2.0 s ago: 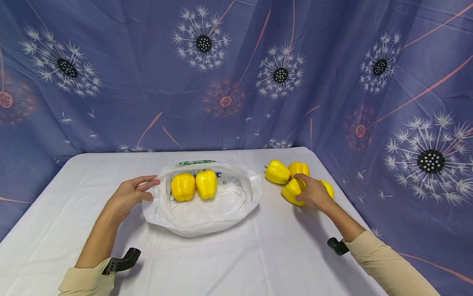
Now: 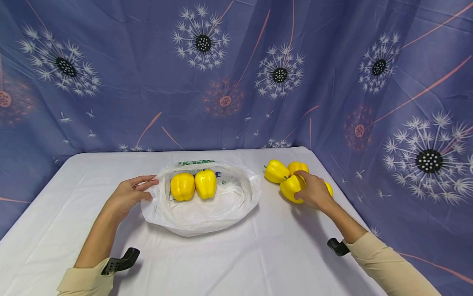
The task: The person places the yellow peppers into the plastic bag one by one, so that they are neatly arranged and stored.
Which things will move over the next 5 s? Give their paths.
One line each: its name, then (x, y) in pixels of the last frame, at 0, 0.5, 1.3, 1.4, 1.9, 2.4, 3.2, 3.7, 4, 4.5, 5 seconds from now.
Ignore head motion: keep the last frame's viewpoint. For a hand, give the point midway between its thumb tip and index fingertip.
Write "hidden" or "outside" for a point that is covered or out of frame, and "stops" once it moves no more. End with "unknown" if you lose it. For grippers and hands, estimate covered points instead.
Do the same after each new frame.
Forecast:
yellow bell pepper: (293, 189) (293, 187) (291, 185) (291, 185) (289, 182) (282, 178) (264, 169) (251, 165) (245, 163) (234, 163) (226, 169)
right hand: (297, 185) (297, 183) (295, 181) (295, 181) (292, 179) (285, 175) (267, 164) (254, 161) (247, 158) (235, 158) (227, 165)

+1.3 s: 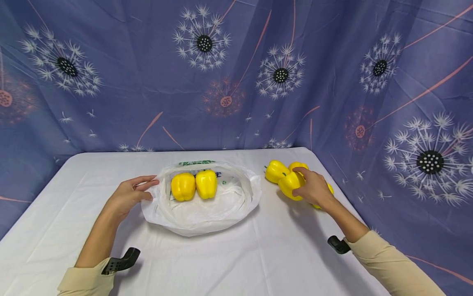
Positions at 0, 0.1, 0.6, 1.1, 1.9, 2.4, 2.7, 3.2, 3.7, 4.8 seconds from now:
yellow bell pepper: (292, 186) (292, 186) (290, 183) (283, 179) (265, 169) (252, 165) (246, 163) (234, 163) (227, 169) (229, 182)
right hand: (296, 181) (295, 181) (293, 179) (285, 175) (268, 165) (255, 161) (248, 158) (236, 159) (228, 165) (229, 179)

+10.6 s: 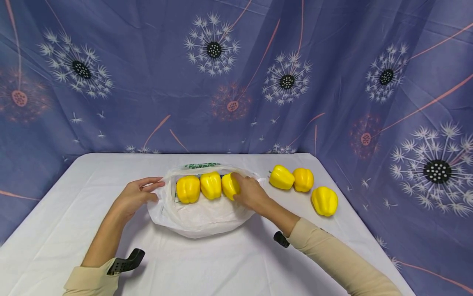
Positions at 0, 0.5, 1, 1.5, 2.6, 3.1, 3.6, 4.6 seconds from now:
right hand: (232, 187) (232, 186) (231, 185) (231, 184) (232, 183) (230, 182) (231, 182) (264, 169)

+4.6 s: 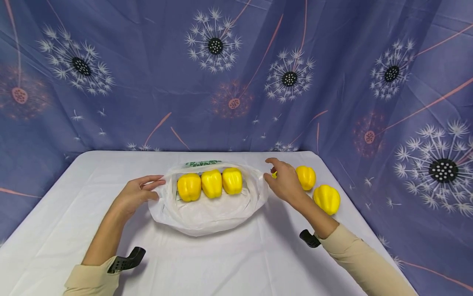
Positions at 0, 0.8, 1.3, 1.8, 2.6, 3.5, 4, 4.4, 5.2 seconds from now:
right hand: (266, 167) (304, 179) (315, 187) (322, 196) (327, 200) (325, 199) (327, 200) (325, 199) (321, 190)

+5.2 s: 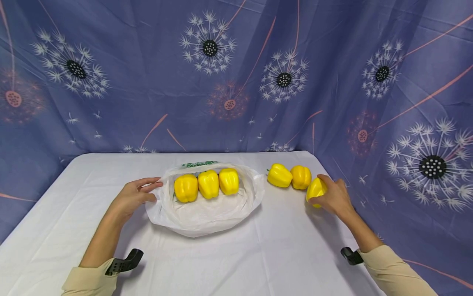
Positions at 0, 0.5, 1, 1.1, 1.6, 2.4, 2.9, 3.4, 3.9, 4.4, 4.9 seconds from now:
yellow bell pepper: (319, 192) (314, 186) (312, 179) (311, 178) (307, 176) (293, 172) (280, 169) (266, 168) (250, 172) (235, 179) (222, 188)
right hand: (316, 189) (312, 183) (310, 176) (310, 175) (305, 172) (289, 170) (276, 166) (261, 165) (244, 171) (229, 179) (217, 187)

